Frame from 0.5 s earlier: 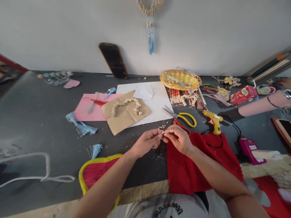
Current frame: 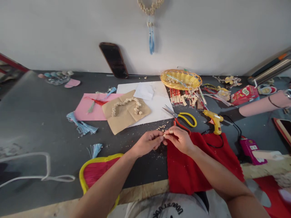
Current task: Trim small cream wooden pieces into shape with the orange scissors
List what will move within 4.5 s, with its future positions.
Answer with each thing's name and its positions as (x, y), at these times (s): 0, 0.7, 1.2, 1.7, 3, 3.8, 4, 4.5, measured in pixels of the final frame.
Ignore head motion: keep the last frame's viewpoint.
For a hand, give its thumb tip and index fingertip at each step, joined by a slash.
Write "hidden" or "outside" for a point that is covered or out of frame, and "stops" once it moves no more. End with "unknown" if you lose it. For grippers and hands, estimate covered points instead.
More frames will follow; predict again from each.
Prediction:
small cream wooden stick piece: (164, 135) (164, 135) (164, 134) (164, 134) (164, 135) (164, 134) (163, 132) (158, 126)
left hand: (166, 136)/(166, 143) (166, 137)/(165, 143) (166, 137)/(165, 143) (166, 136)/(166, 140) (165, 136)/(164, 141) (166, 135)/(164, 138) (164, 133)/(163, 137) (159, 127)/(158, 129)
right hand: (166, 136)/(165, 136) (167, 136)/(165, 137) (167, 137)/(163, 137) (167, 135)/(164, 135) (167, 136)/(163, 136) (167, 134)/(167, 135) (169, 132)/(168, 133) (181, 124)/(182, 116)

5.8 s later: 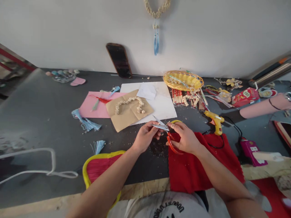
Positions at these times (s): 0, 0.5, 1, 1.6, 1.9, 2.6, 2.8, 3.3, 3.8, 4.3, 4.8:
left hand: (161, 126)/(159, 126) (160, 126)/(160, 127) (160, 126)/(159, 126) (161, 130)/(160, 133) (161, 129)/(160, 131) (161, 131)/(159, 131) (162, 131)/(159, 132) (162, 130)/(159, 130) (162, 129)/(159, 131) (161, 131)/(159, 131) (162, 134)/(160, 134)

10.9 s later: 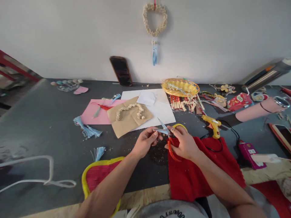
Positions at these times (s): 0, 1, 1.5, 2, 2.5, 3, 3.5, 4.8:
small cream wooden stick piece: (157, 131) (153, 130) (152, 127) (153, 131) (154, 133) (154, 133) (153, 132) (156, 129)
left hand: (159, 132)/(159, 134) (162, 133)/(156, 128) (157, 129)/(153, 126) (157, 131)/(154, 131) (158, 136)/(154, 134) (158, 135)/(156, 134) (158, 133)/(153, 132) (159, 131)/(161, 129)

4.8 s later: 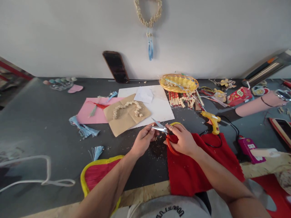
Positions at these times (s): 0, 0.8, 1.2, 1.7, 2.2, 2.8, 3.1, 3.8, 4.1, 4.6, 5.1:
scissors with orange and yellow handles: (168, 132) (168, 134) (168, 134) (168, 134) (168, 132) (183, 119) stops
small cream wooden stick piece: (154, 127) (153, 128) (153, 128) (154, 128) (154, 127) (150, 123) (147, 123) (151, 124) (162, 133) stops
left hand: (157, 129)/(159, 127) (156, 129)/(155, 129) (156, 130)/(156, 129) (157, 129)/(156, 130) (158, 129)/(156, 129) (154, 125)/(153, 122) (151, 124)/(149, 121) (154, 126)/(153, 122) (164, 135)/(163, 136) (166, 138)/(164, 141) (166, 136)/(163, 138)
right hand: (165, 141)/(165, 125) (165, 143)/(164, 128) (165, 143)/(165, 127) (165, 141)/(164, 128) (164, 142)/(166, 126) (183, 125)/(185, 114) (181, 123)/(177, 117) (171, 126)/(169, 126) (165, 137)/(164, 136) (166, 139)/(163, 133) (168, 138)/(166, 139)

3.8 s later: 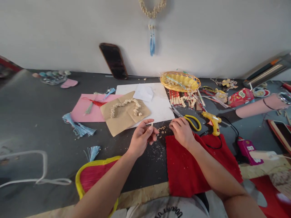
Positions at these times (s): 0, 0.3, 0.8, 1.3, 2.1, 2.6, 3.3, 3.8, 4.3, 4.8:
small cream wooden stick piece: (151, 125) (163, 134) (164, 137) (164, 136) (164, 137) (165, 138) (165, 138) (162, 134) (157, 127) (156, 129)
left hand: (155, 126)/(153, 122) (165, 136)/(163, 137) (167, 140)/(164, 142) (167, 137)/(164, 139) (167, 139)/(164, 142) (167, 139)/(166, 141) (167, 139)/(165, 145) (164, 135)/(162, 140) (158, 128)/(156, 133) (157, 130)/(156, 133)
right hand: (171, 126)/(169, 126) (166, 138)/(165, 137) (166, 140)/(164, 135) (168, 139)/(166, 140) (167, 140)/(166, 141) (168, 139)/(167, 139) (167, 139)/(164, 139) (178, 129)/(174, 126) (184, 125)/(185, 118) (185, 122)/(186, 115)

